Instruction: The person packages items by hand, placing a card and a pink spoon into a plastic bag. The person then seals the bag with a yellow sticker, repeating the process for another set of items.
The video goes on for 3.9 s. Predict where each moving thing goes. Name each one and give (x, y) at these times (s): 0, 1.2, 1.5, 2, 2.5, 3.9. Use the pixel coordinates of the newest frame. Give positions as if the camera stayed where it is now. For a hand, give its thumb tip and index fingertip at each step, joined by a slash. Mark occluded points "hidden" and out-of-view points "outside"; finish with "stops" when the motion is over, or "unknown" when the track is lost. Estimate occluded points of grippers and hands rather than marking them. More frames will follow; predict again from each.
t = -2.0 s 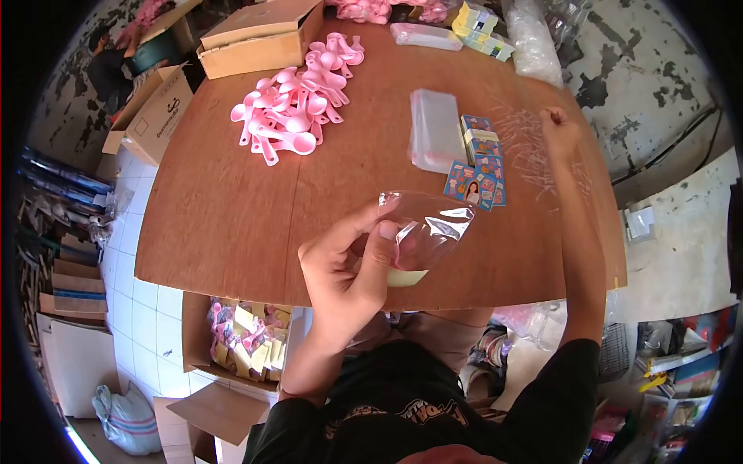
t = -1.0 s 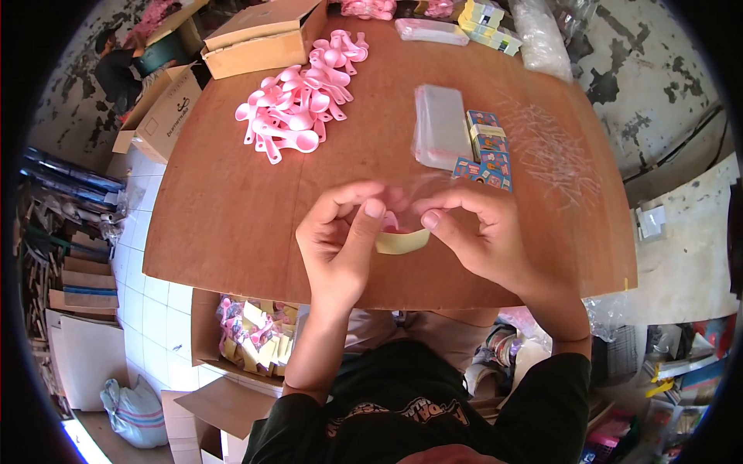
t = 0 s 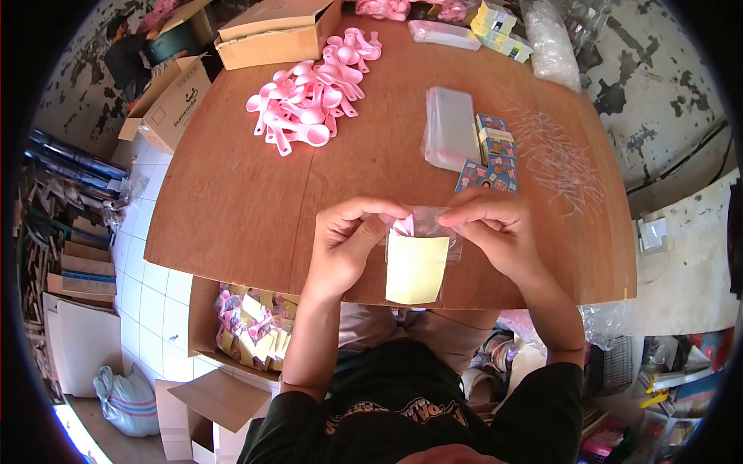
clear plastic bag: hidden (447, 124) (448, 126) (389, 201) (376, 227) (350, 209)
blue picture card with yellow back: (474, 176) (474, 176) (474, 176) (474, 176) (474, 179) (385, 229)
left hand: (384, 218)/(399, 210) (322, 360)/(319, 344) (382, 385)/(397, 376) (394, 224)/(413, 208) (383, 225)/(389, 204) (357, 194)/(346, 174)
right hand: (458, 223)/(444, 223) (466, 143)/(471, 137) (456, 141)/(461, 140) (428, 256)/(429, 251) (484, 181)/(488, 166) (417, 235)/(412, 225)

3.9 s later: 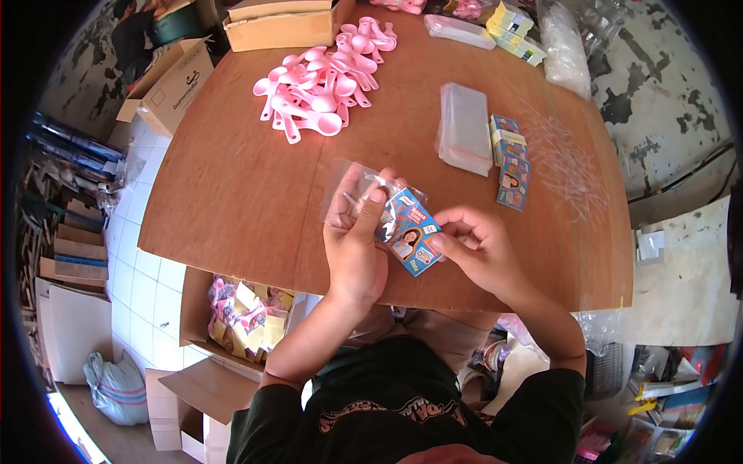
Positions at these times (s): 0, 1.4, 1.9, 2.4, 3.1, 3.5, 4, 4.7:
clear plastic bag: (366, 205) (378, 210) (384, 218) (389, 215) (325, 222) (322, 222) (308, 224) (313, 217)
blue picture card with yellow back: (411, 232) (395, 210) (382, 214) (373, 204) (278, 200) (284, 204) (268, 205) (272, 198)
pink plastic spoon: hidden hidden hidden hidden hidden hidden (274, 108) (358, 125)
left hand: (376, 190)/(362, 167) (416, 226)/(420, 198) (373, 202)/(385, 176) (399, 215)/(407, 191) (289, 203)/(299, 177) (300, 209)/(306, 187) (286, 211)/(294, 190) (280, 195)/(290, 176)
right hand: (435, 237)/(430, 226) (439, 231)/(439, 200) (422, 245)/(414, 233) (412, 243)/(414, 232) (508, 153)/(510, 146) (367, 121)/(367, 115) (276, 103)/(268, 95) (371, 116)/(361, 101)

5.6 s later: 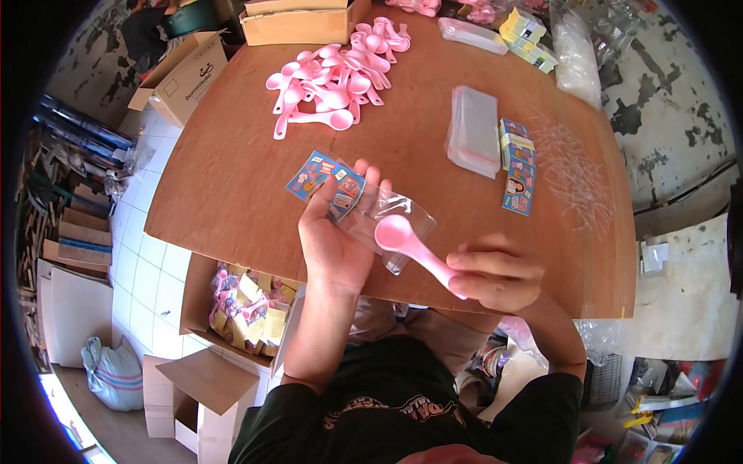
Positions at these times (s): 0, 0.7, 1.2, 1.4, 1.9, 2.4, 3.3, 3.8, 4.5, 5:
clear plastic bag: (363, 210) (383, 216) (469, 200) (471, 155) (455, 216) (469, 257) (441, 214) (445, 217) (417, 228) (411, 243)
blue picture card with yellow back: (325, 186) (349, 187) (421, 179) (458, 177) (450, 249) (455, 282) (423, 244) (434, 244) (412, 248) (407, 259)
pink plastic spoon: (417, 252) (400, 237) (471, 201) (471, 156) (454, 222) (467, 263) (438, 220) (451, 223) (430, 217) (425, 220)
left hand: (327, 179)/(345, 168) (351, 186)/(383, 173) (360, 184)/(396, 177) (355, 193)/(365, 168) (454, 196)/(450, 167) (461, 234)/(473, 211) (414, 195)/(415, 169) (428, 198)/(431, 170) (400, 200)/(402, 188) (389, 209)/(392, 194)
right hand: (454, 278)/(455, 276) (432, 265)/(431, 265) (497, 223)/(497, 201) (515, 144)/(506, 122) (506, 190)/(496, 175) (499, 226)/(501, 209) (564, 200)/(559, 192) (471, 221)/(467, 192) (451, 208)/(447, 202) (450, 214)/(442, 203)

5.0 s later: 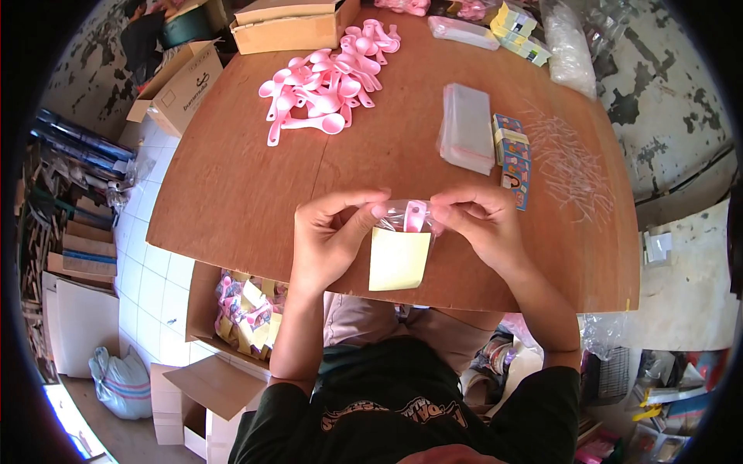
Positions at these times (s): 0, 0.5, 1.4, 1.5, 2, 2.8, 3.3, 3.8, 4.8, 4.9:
clear plastic bag: hidden hidden (465, 122) (465, 122) (466, 125) (470, 123) (440, 157) (369, 197) stops
blue picture card with yellow back: (514, 186) (514, 186) (514, 186) (514, 186) (514, 186) (514, 186) (514, 186) (514, 184) (426, 235) (416, 238)
left hand: (377, 210)/(380, 195) (370, 220)/(383, 214) (292, 344)/(300, 326) (280, 337)/(282, 313) (374, 385)/(389, 375) (447, 169)/(460, 151) (449, 191)/(470, 195) (398, 219)/(403, 197) (389, 199)/(390, 179) (404, 213)/(410, 192)
right hand: (439, 211)/(431, 201) (440, 220)/(426, 217) (472, 172)/(471, 162) (481, 153)/(482, 148) (473, 141)/(480, 140) (481, 134)/(483, 134) (471, 230)/(476, 225) (515, 189)/(533, 176) (440, 231)/(435, 235) (433, 234)/(435, 238)

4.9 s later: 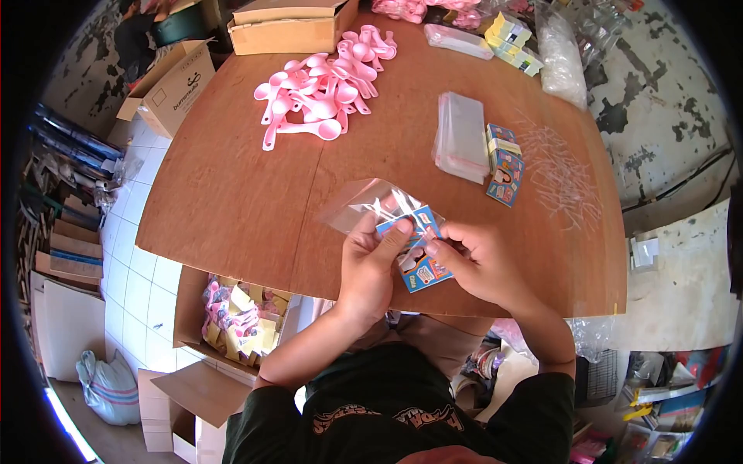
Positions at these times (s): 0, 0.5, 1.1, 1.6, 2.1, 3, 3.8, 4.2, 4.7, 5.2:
clear plastic bag: (371, 212) (365, 213) (373, 217) (397, 213) (409, 219) (419, 234) (391, 245) (377, 245) stops
blue picture card with yellow back: (417, 248) (413, 245) (396, 228) (417, 237) (415, 225) (408, 232) (378, 226) (345, 221) (352, 220) (352, 222)
pink plastic spoon: hidden hidden hidden hidden hidden hidden hidden (346, 101) (350, 102) (378, 141)
left hand: (405, 223)/(410, 202) (395, 215)/(403, 199) (404, 218)/(418, 209) (401, 204)/(401, 184) (397, 200)/(396, 180) (385, 212)/(385, 182) (392, 228)/(396, 203) (357, 219)/(359, 193) (364, 222)/(369, 196) (360, 224)/(366, 194)
right hand: (432, 243)/(433, 247) (437, 245)/(432, 238) (433, 241)/(431, 221) (443, 248)/(440, 221) (451, 248)/(444, 227) (438, 256)/(429, 245) (419, 282)/(423, 275) (395, 100)/(387, 88) (364, 113)/(363, 108) (389, 133)/(385, 124)

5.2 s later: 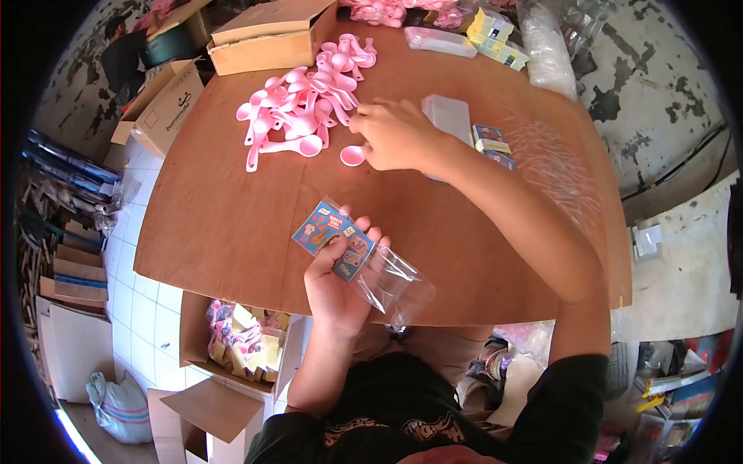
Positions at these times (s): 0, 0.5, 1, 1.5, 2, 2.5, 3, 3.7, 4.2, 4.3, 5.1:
clear plastic bag: (365, 262) (365, 264) (355, 259) (349, 245) (332, 235) (362, 245) (372, 262) (463, 209) (410, 247) (412, 247) (430, 300)
blue picture card with yellow back: (333, 240) (335, 240) (322, 233) (309, 227) (295, 220) (333, 222) (341, 241) (445, 234) hidden hidden hidden
pink plastic spoon: (358, 154) (360, 161) (468, 229) (459, 252) (414, 276) (391, 266) (393, 282) (461, 219) (406, 255) (396, 261) hidden
left hand: (341, 242)/(347, 211) (342, 241)/(347, 212) (332, 235)/(335, 199) (318, 222)/(315, 194) (302, 216)/(303, 191) (349, 230)/(347, 196) (373, 246)/(375, 220) (347, 257)/(374, 219) (409, 232)/(407, 214) (398, 227)/(409, 218) (403, 291)/(427, 257)
right hand: (369, 144)/(364, 135) (383, 158)/(385, 151) (473, 262)/(467, 240) (484, 293)/(480, 280) (459, 304)/(451, 293) (443, 289)/(444, 258) (432, 324)/(442, 269) (487, 189)/(483, 175) (420, 214)/(430, 221) (420, 212)/(430, 214) (458, 280)/(468, 261)

